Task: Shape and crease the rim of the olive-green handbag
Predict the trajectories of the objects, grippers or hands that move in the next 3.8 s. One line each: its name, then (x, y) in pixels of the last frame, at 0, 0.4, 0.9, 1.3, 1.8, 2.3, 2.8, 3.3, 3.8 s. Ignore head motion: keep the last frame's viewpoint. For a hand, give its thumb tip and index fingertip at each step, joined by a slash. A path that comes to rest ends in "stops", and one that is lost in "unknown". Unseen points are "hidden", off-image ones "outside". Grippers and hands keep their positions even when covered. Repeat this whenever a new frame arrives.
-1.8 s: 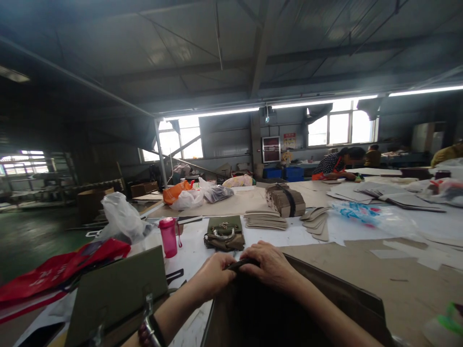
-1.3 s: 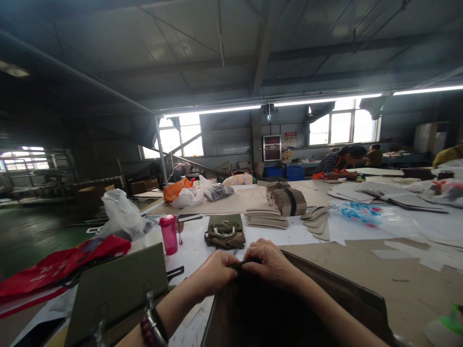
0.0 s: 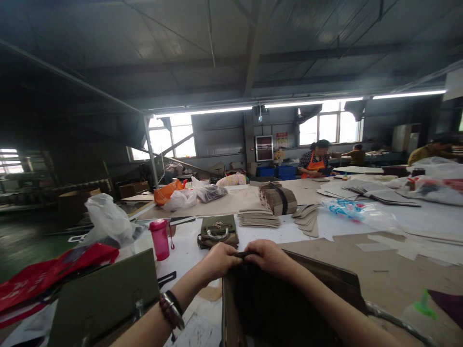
olive-green open handbag body: (282, 304) (279, 308) (270, 324) (234, 330) (206, 345) outside outside outside outside
left hand: (240, 263)/(240, 268) (238, 264)/(239, 267) (224, 278)/(234, 260) (203, 271)/(216, 270) (169, 276)/(193, 284) outside/(178, 344) outside outside outside
right hand: (249, 259)/(244, 258) (255, 258)/(255, 258) (244, 262)/(247, 261) (224, 263)/(229, 259) (194, 266)/(200, 259) (160, 307)/(165, 298) (149, 326)/(155, 322) (157, 329)/(167, 315) (163, 291)/(184, 278)

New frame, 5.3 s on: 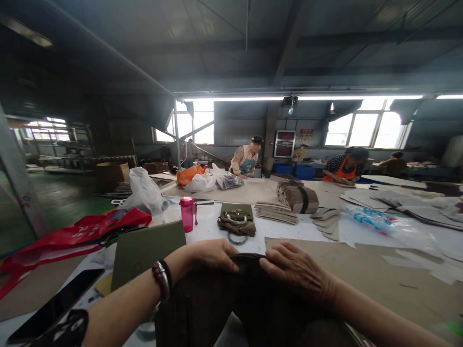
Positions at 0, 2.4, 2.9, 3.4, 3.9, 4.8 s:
olive-green open handbag body: (246, 304) (275, 309) (263, 308) (242, 312) (235, 302) (238, 290)
left hand: (237, 273)/(244, 273) (266, 271)/(272, 275) (262, 270)/(269, 268) (234, 283)/(249, 280) (234, 271)/(249, 260) (247, 259)/(252, 263)
right hand: (271, 267)/(261, 262) (279, 264)/(280, 268) (282, 266)/(280, 248) (282, 293)/(284, 302) (265, 278)/(270, 282) (269, 273)/(273, 278)

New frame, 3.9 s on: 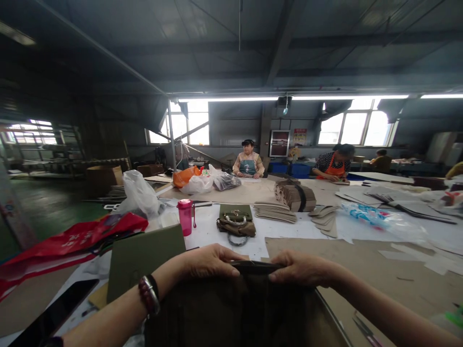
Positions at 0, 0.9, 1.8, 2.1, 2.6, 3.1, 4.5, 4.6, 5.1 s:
olive-green open handbag body: (242, 310) (244, 297) hidden hidden (255, 299) (251, 302) (232, 307) (233, 310) (229, 309)
left hand: (240, 278)/(254, 265) (252, 263)/(257, 267) unknown

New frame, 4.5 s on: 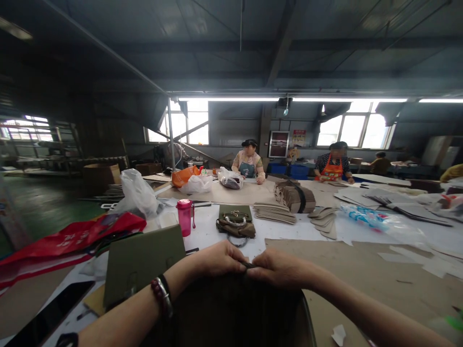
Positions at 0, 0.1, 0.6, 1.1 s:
right hand: (253, 274)/(265, 282) (250, 274)/(262, 282) (244, 257)/(264, 274) (258, 277)/(271, 293)

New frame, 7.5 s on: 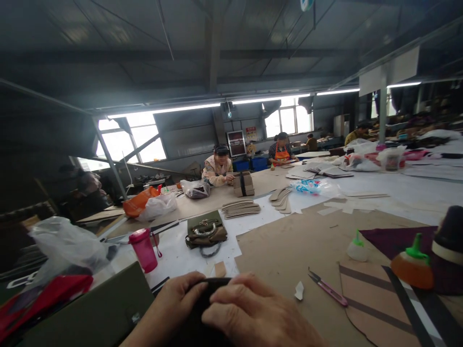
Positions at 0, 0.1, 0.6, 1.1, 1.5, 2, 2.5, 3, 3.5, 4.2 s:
olive-green open handbag body: (199, 323) (206, 324) (215, 335) (196, 337) (207, 325) outside outside outside (205, 335) (188, 317)
left hand: (207, 284)/(210, 293) (207, 283)/(211, 294) (209, 285)/(212, 298) (200, 286)/(209, 288) (201, 285)/(210, 291) (204, 284)/(209, 295) (161, 287)/(181, 307) outside (131, 346)/(149, 329) (144, 297)/(152, 294)
right hand: (217, 340)/(204, 318) (216, 337)/(205, 292) (221, 300)/(229, 288) (215, 282)/(210, 283) (215, 284)/(215, 289) (215, 285)/(217, 288) (213, 284)/(218, 286) (215, 272)/(220, 276) (213, 268)/(216, 264) (199, 264)/(206, 266)

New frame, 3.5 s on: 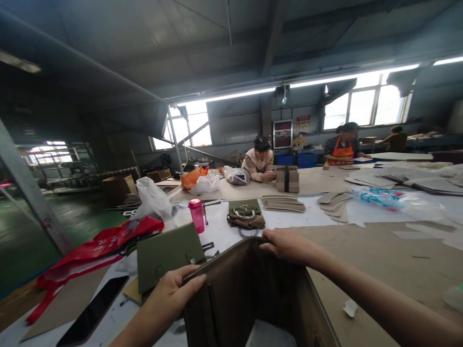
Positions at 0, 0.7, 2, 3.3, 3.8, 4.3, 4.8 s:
olive-green open handbag body: (257, 297) (240, 277) (247, 281) (266, 305) (271, 302) (278, 305) (280, 305)
left hand: (208, 276)/(215, 272) (209, 248)/(212, 249) (243, 251)/(246, 255) (248, 248)/(245, 262) (249, 251)/(246, 268) (256, 252)/(249, 270) (258, 252)/(253, 272)
right hand: (264, 247)/(265, 245) (250, 239)/(256, 243) (261, 243)/(255, 233) (249, 250)/(253, 258) (255, 255)/(256, 260) (260, 258)/(266, 256) (259, 257)/(262, 259)

